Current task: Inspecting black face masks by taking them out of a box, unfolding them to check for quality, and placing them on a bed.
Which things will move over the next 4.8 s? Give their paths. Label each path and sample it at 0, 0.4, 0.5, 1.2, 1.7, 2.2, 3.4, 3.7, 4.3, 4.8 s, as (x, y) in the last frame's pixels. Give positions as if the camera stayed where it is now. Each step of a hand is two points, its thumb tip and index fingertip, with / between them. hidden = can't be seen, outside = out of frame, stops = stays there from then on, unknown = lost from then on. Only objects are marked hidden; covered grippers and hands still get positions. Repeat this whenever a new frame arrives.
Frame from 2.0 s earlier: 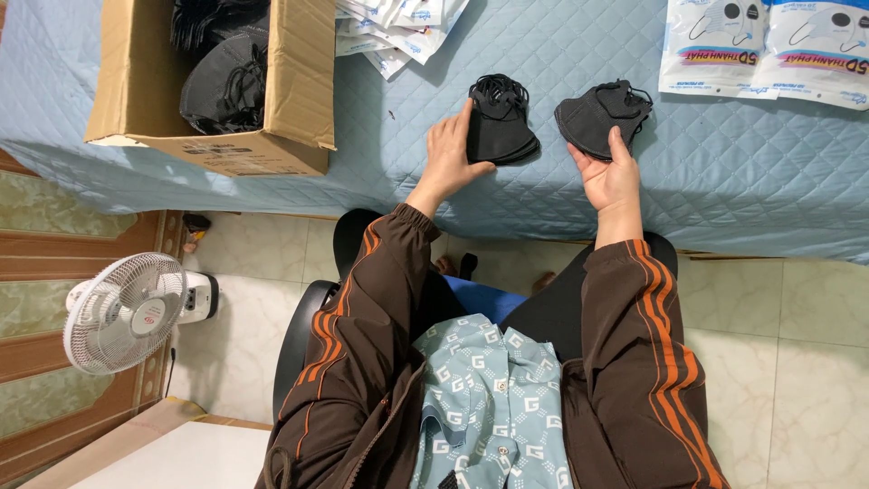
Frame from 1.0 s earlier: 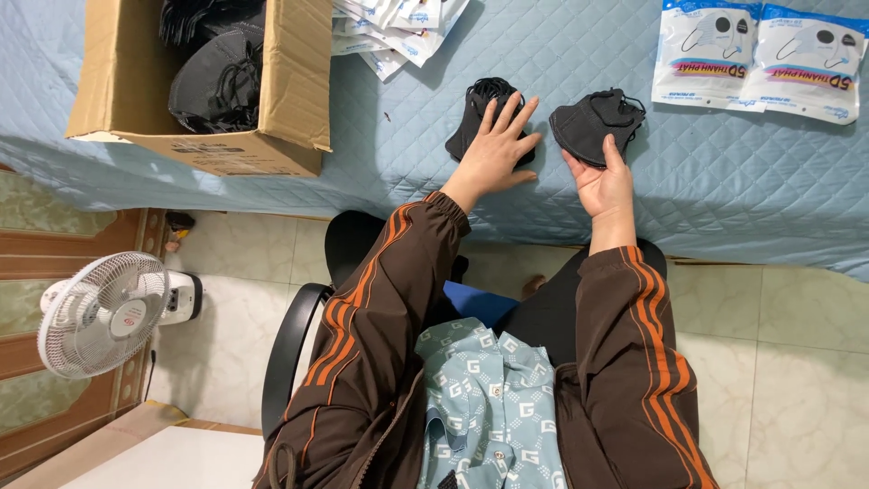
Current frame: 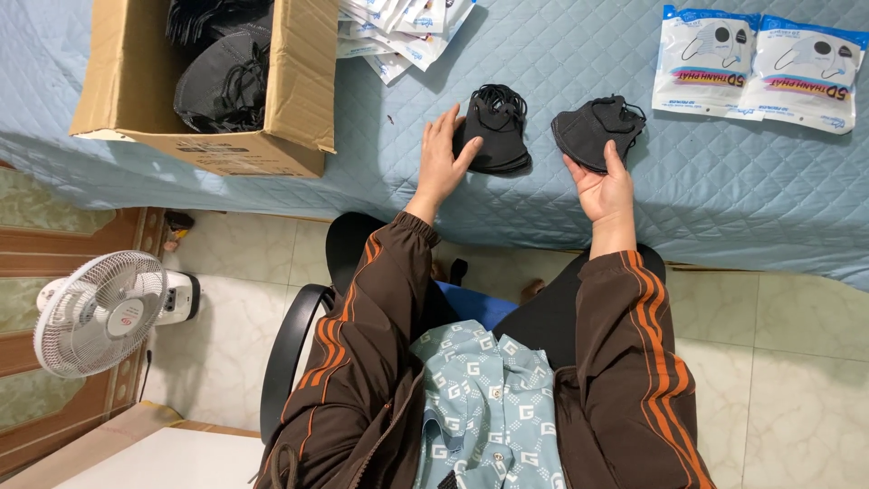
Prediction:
bunch of black face masks: (597, 133) (600, 132) (601, 132) (601, 133) (599, 136) (581, 154) (507, 194) (514, 194) (535, 184) (603, 134)
black face mask: hidden hidden hidden hidden hidden hidden (500, 190) (484, 184) (455, 157) (435, 167)
left hand: (483, 138)/(458, 102) (479, 138)/(464, 102) (478, 139)/(465, 102) (479, 143)/(469, 106) (475, 150)/(444, 113) (456, 181)/(443, 154) (472, 199)/(460, 178) (469, 199)/(463, 196) (426, 183)/(423, 171) (403, 186)/(402, 172)
right hand: (612, 136)/(599, 133) (616, 136)/(602, 133) (616, 136)/(602, 134) (616, 137)/(603, 136) (614, 141)/(601, 138) (598, 160)/(583, 159) (516, 208)/(508, 190) (516, 213)/(508, 196) (548, 196)/(540, 188) (615, 139)/(604, 136)

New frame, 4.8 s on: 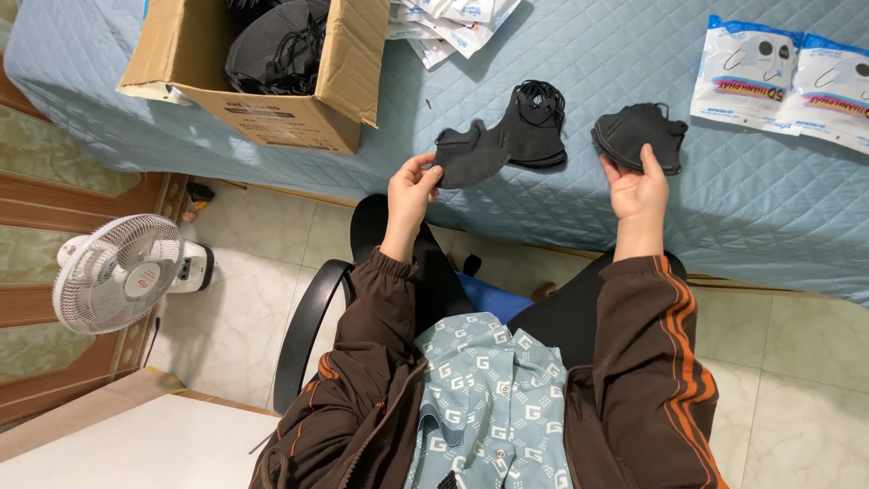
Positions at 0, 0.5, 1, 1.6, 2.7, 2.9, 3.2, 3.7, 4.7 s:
bunch of black face masks: (638, 139) (635, 136) (635, 136) (637, 136) (636, 137) (636, 136) (635, 137) (635, 138) (562, 183)
black face mask: (470, 155) (516, 97) (532, 124) stops
left hand: (437, 171)/(437, 157) (473, 119)/(472, 101) (497, 134)/(499, 119) (523, 135)/(503, 92) (506, 162)/(504, 113) (505, 162)/(505, 117) (504, 160)/(502, 114) (504, 159)/(497, 106) (495, 175)/(503, 168)
right hand: (650, 144)/(639, 141) (642, 146)/(633, 146) (640, 146)/(633, 147) (643, 145)/(636, 145) (643, 145)/(635, 145) (643, 145)/(634, 145) (642, 145)/(634, 145) (642, 147)/(634, 146) (570, 193)/(564, 190)

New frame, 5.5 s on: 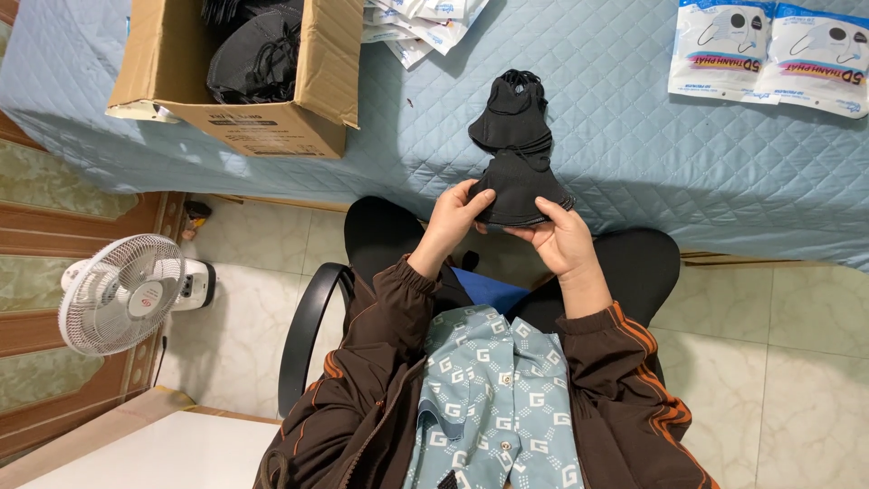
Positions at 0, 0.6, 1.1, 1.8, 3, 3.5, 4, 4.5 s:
bunch of black face masks: (521, 190) (519, 190) (537, 191) (587, 172) (560, 111) stops
black face mask: (516, 187) (510, 185) (469, 158) (509, 114) (499, 120) stops
left hand: (492, 191)/(493, 189) (481, 191)/(474, 181) (441, 176)/(440, 174) (483, 124)/(482, 112) (506, 157)/(484, 91) (496, 152)/(477, 90) stops
right hand: (537, 199)/(528, 192) (532, 200)/(525, 194) (555, 200)/(552, 197) (608, 182)/(599, 180) (581, 116)/(577, 108) (586, 116)/(580, 116) (585, 116)/(580, 118) (583, 111)/(578, 111)

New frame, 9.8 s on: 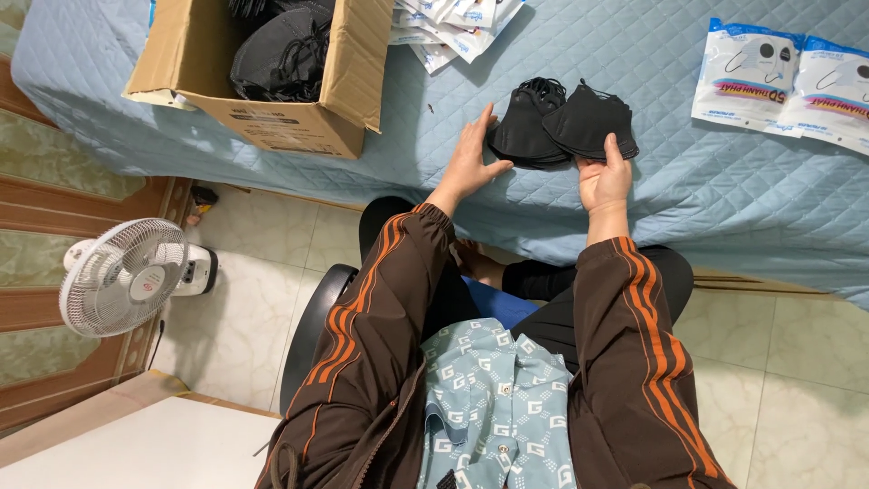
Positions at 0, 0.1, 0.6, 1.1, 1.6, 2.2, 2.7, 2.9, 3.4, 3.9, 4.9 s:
bunch of black face masks: (591, 124) (592, 123) (599, 133) (594, 119) (580, 120) (567, 116) (562, 120) (558, 120) (556, 129) (555, 126) (545, 143)
left hand: (513, 164)/(490, 101) (512, 170)/(488, 105) (509, 183)/(486, 116) (511, 186)/(489, 119) (511, 184)/(489, 119) (522, 215)/(535, 190) (539, 246)/(559, 241) (549, 245)/(565, 239) (544, 242)/(532, 242) (492, 203)/(501, 193) (492, 161)/(493, 148)
right hand: (613, 130)/(609, 126) (615, 128)/(610, 125) (622, 139)/(615, 137) (618, 121)/(611, 119) (607, 124)/(593, 120) (594, 120)/(577, 116) (588, 121)/(569, 121) (585, 122)/(566, 121) (580, 131)/(562, 131) (576, 128)/(563, 127) (560, 143)/(545, 140)

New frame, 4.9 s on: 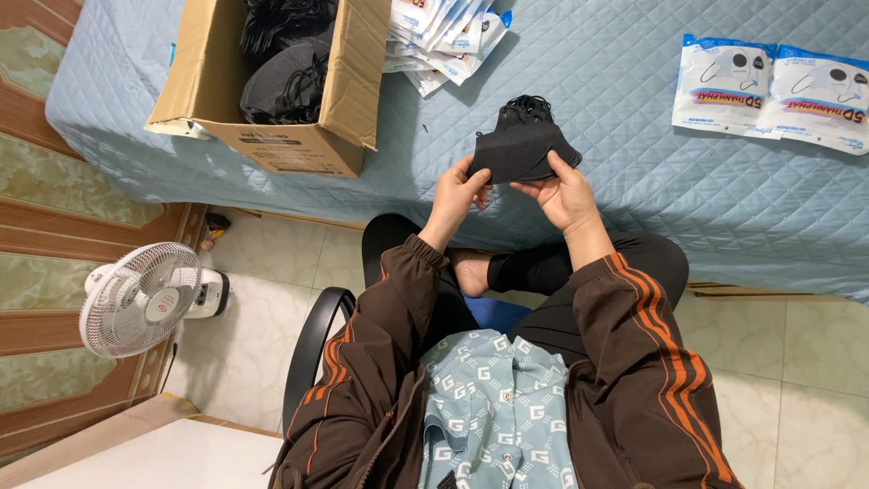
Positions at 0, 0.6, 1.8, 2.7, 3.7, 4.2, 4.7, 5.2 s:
bunch of black face masks: (536, 152) (613, 116) (603, 117) (583, 117) stops
black face mask: (509, 153) (455, 135) (520, 137) stops
left hand: (487, 170)/(488, 159) (430, 144)/(434, 132) (508, 155)/(486, 110) (516, 156)/(502, 118) (500, 171)/(486, 117) stops
right hand: (550, 151)/(537, 149) (630, 121)/(617, 119) (623, 124)/(611, 118) (601, 125)/(586, 118) stops

